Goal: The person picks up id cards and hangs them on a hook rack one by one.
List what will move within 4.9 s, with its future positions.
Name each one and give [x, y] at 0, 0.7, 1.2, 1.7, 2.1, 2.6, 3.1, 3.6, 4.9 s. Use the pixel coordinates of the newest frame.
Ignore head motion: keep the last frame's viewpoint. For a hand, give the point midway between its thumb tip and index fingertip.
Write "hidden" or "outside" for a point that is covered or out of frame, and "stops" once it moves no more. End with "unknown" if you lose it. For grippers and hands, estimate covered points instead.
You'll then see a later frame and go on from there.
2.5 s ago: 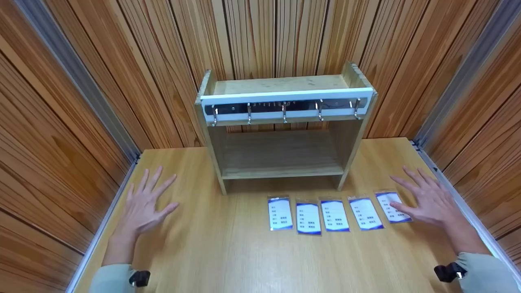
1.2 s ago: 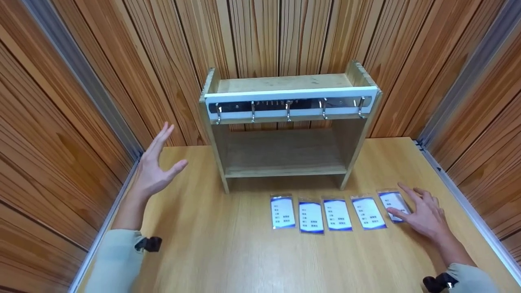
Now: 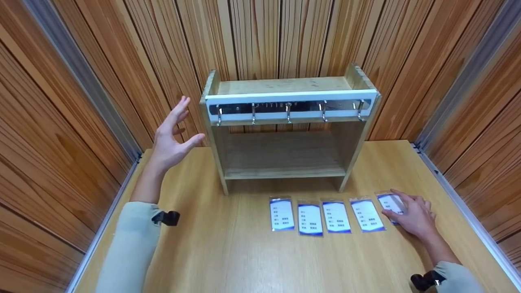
white and blue ID card in clear sleeve: [392, 207] [390, 204] [390, 201] [390, 201] [391, 201] [393, 196] [391, 193] [386, 189] [359, 189]
left hand: [200, 118] [211, 111] [212, 105] stops
right hand: [391, 200] [389, 201] [391, 201] [390, 199] [391, 198] [394, 195] [393, 192] [389, 186] [362, 184]

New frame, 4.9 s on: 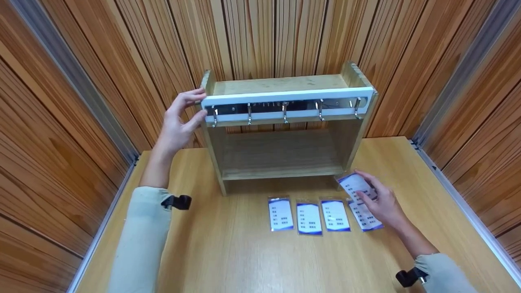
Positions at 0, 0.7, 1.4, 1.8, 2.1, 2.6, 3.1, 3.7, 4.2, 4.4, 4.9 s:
white and blue ID card in clear sleeve: [357, 187] [340, 184] [317, 181] [298, 181] [282, 180] [262, 173] [246, 163] [230, 153] [225, 147] stops
right hand: [360, 182] [346, 180] [321, 177] [302, 177] [287, 176] [266, 170] [250, 159] [235, 148] [230, 140] stops

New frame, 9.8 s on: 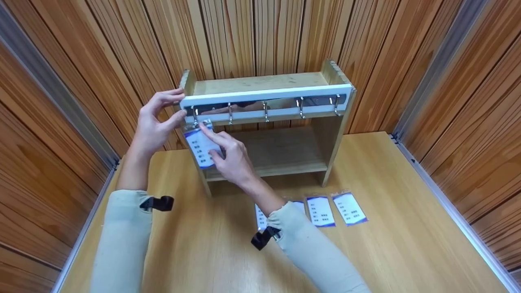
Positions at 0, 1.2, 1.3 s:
right hand: [209, 138] [218, 160] [222, 162]

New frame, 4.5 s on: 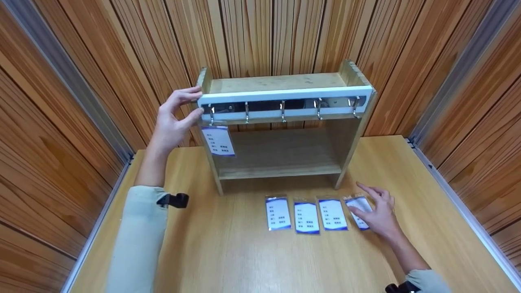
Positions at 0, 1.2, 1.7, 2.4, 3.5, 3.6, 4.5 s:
white and blue ID card in clear sleeve: [361, 211] [361, 210] [360, 209] [360, 207] [349, 203] [346, 202] [316, 193]
right hand: [357, 196] [356, 204] [354, 202] [358, 200] [347, 197] [345, 197] [314, 189]

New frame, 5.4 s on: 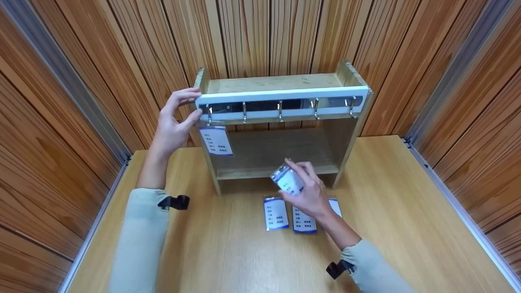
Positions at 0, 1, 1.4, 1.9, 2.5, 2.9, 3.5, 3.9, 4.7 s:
white and blue ID card in clear sleeve: [289, 181] [269, 160] [261, 151] [254, 142] [250, 138] stops
right hand: [287, 176] [267, 155] [260, 145] [251, 137] [246, 132] stops

